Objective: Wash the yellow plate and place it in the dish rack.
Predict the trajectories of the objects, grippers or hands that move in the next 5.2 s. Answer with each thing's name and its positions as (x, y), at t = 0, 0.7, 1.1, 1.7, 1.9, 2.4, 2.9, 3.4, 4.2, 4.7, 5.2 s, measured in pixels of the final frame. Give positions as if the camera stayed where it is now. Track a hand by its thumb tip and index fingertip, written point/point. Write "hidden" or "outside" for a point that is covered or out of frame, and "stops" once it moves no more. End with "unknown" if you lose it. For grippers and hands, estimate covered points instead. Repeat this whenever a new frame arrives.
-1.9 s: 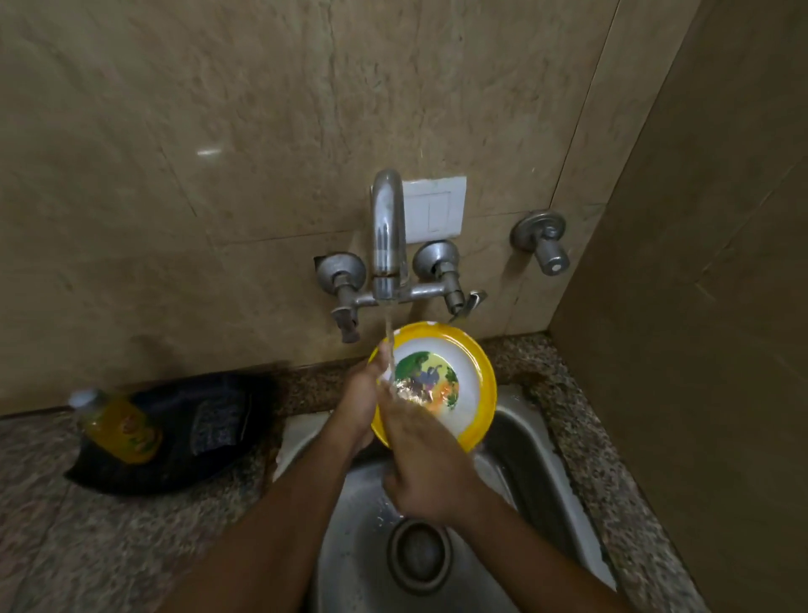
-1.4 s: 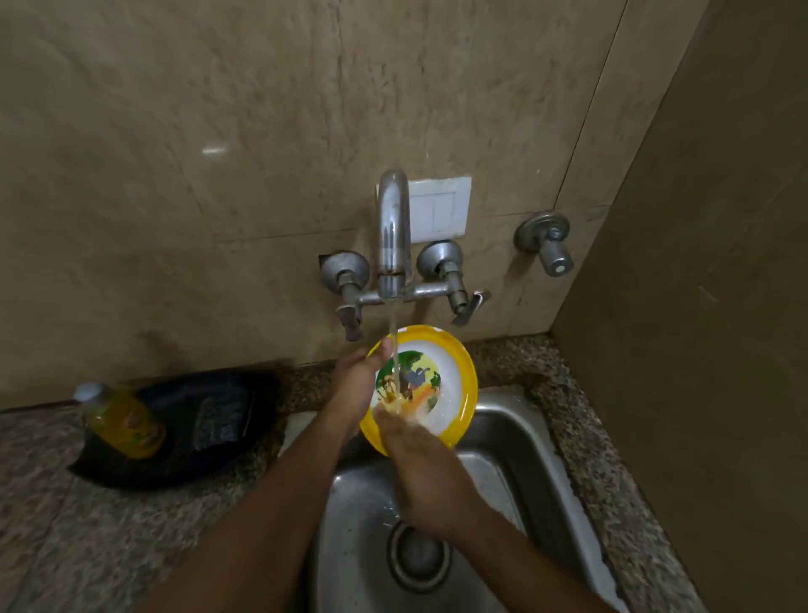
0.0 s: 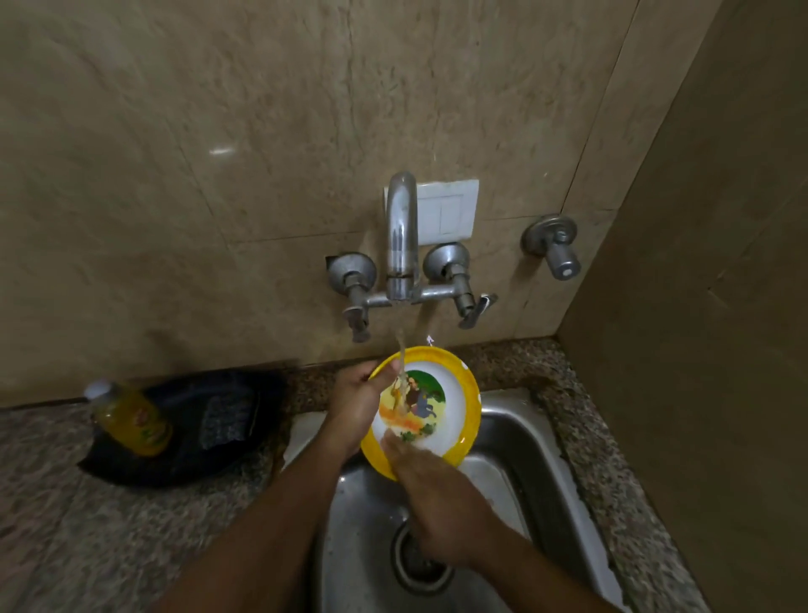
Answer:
yellow-rimmed cartoon plate: (420, 412) (407, 434) (413, 448) (416, 465) (425, 469) (370, 453) (383, 487) (369, 446) (412, 401) (468, 403) (421, 394)
left hand: (400, 359)/(399, 384) (381, 379)/(377, 401) (381, 396)/(386, 410) (384, 405)/(392, 420) (386, 404)/(399, 422) (325, 413)/(345, 425) (380, 404)/(379, 437) (328, 377)/(333, 419) (353, 357)/(376, 362) (406, 355)/(435, 369) (371, 344)/(395, 360)
right hand: (411, 518)/(385, 443) (396, 464)/(413, 423) (380, 463)/(381, 418) (427, 453)/(427, 411) (399, 457)/(406, 406) (373, 430)/(382, 374) (397, 425)/(396, 410) (377, 446)/(383, 392) (450, 399)/(454, 379) (496, 413)/(490, 414) (446, 413)/(446, 392)

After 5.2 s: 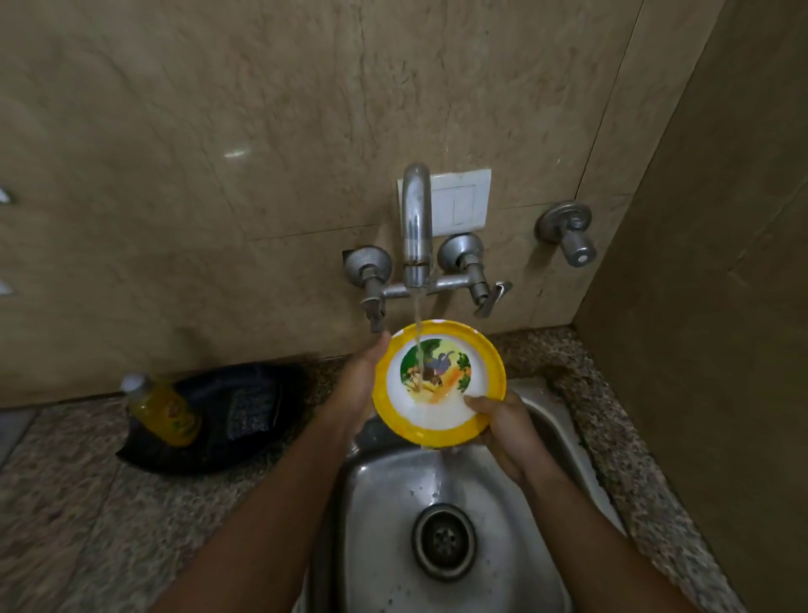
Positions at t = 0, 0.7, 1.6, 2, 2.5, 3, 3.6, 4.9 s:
yellow-rimmed cartoon plate: (438, 383) (406, 402) (393, 408) (394, 425) (377, 394) (392, 389) (421, 393) (407, 412)
left hand: (388, 335)/(412, 350) (371, 372)/(384, 378) (342, 361)/(354, 378) (336, 382)/(358, 392) (318, 387)/(340, 383) (334, 379)/(353, 377) (374, 365)/(404, 372) (360, 368)/(377, 384)
right hand: (464, 401)/(463, 381) (456, 457)/(441, 390) (419, 401)/(423, 356) (404, 389)/(389, 355) (402, 410)/(414, 360) (421, 392)/(445, 350) (402, 418)/(395, 365) (394, 421)/(401, 367)

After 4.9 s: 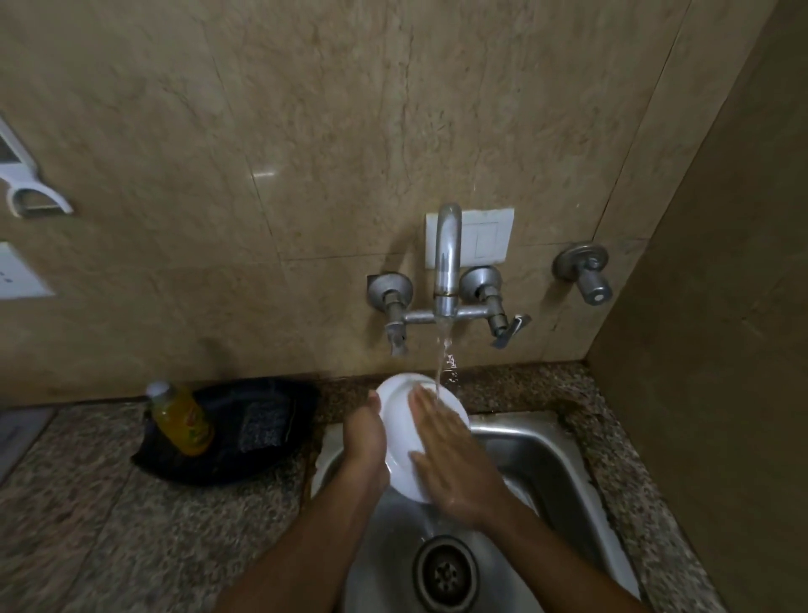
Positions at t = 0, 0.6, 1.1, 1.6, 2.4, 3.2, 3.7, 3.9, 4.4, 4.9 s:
yellow-rimmed cartoon plate: (419, 436) (435, 432) (449, 422) (458, 426) (423, 404) (410, 422) (445, 439) (450, 444) (455, 453) (468, 416)
left hand: (376, 389)/(391, 406) (388, 385)/(404, 400) (406, 381)/(426, 391) (423, 383)/(442, 385) (371, 406)/(380, 404) (357, 403)/(377, 399) (394, 406)/(416, 422) (403, 426)/(410, 406) (402, 418)/(416, 421) (416, 404)/(422, 385)
right hand: (408, 444)/(418, 391) (465, 410)/(478, 375) (500, 424)/(480, 415) (486, 430)/(470, 425) (472, 403)/(459, 392) (459, 435)/(452, 411) (513, 406)/(474, 424) (493, 432)/(478, 417) (500, 444)/(491, 409) (496, 327)/(503, 349)

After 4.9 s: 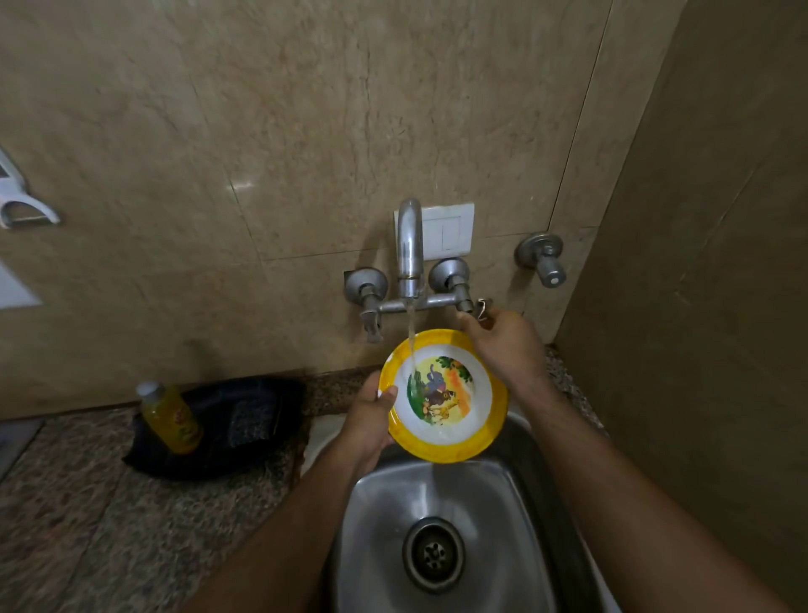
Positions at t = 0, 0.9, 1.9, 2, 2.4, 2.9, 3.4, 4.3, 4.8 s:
yellow-rimmed cartoon plate: (443, 396) (392, 434) (384, 431) (383, 428) (379, 425) (373, 419) (364, 426) (147, 509) outside
left hand: (395, 387)/(400, 370) (345, 418)/(363, 392) (318, 440)/(324, 423) (317, 438)/(324, 416) (312, 434)/(322, 408) (291, 442)/(306, 403) (269, 450)/(284, 394) (49, 560)/(60, 509) outside
right hand: (462, 311)/(470, 331) (436, 416)/(432, 407) (453, 452)/(431, 401) (449, 443)/(430, 395) (454, 440)/(431, 393) (450, 451)/(428, 395) (440, 455)/(422, 396) (234, 507)/(199, 457) outside

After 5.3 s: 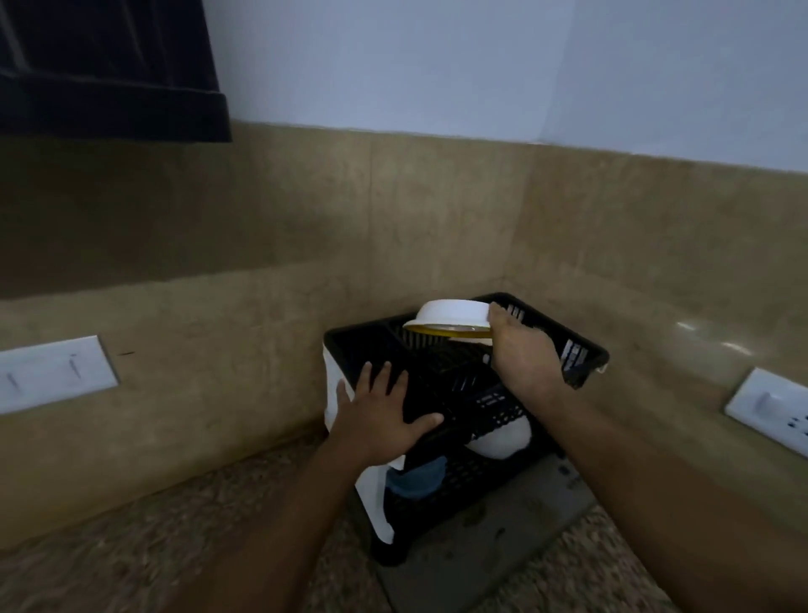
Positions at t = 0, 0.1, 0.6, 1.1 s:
yellow-rimmed cartoon plate: (454, 319) (447, 322) (446, 339) (444, 339)
right hand: (501, 347)/(499, 303) (492, 347)/(487, 310) (468, 354)/(469, 318) (444, 350)/(464, 321)

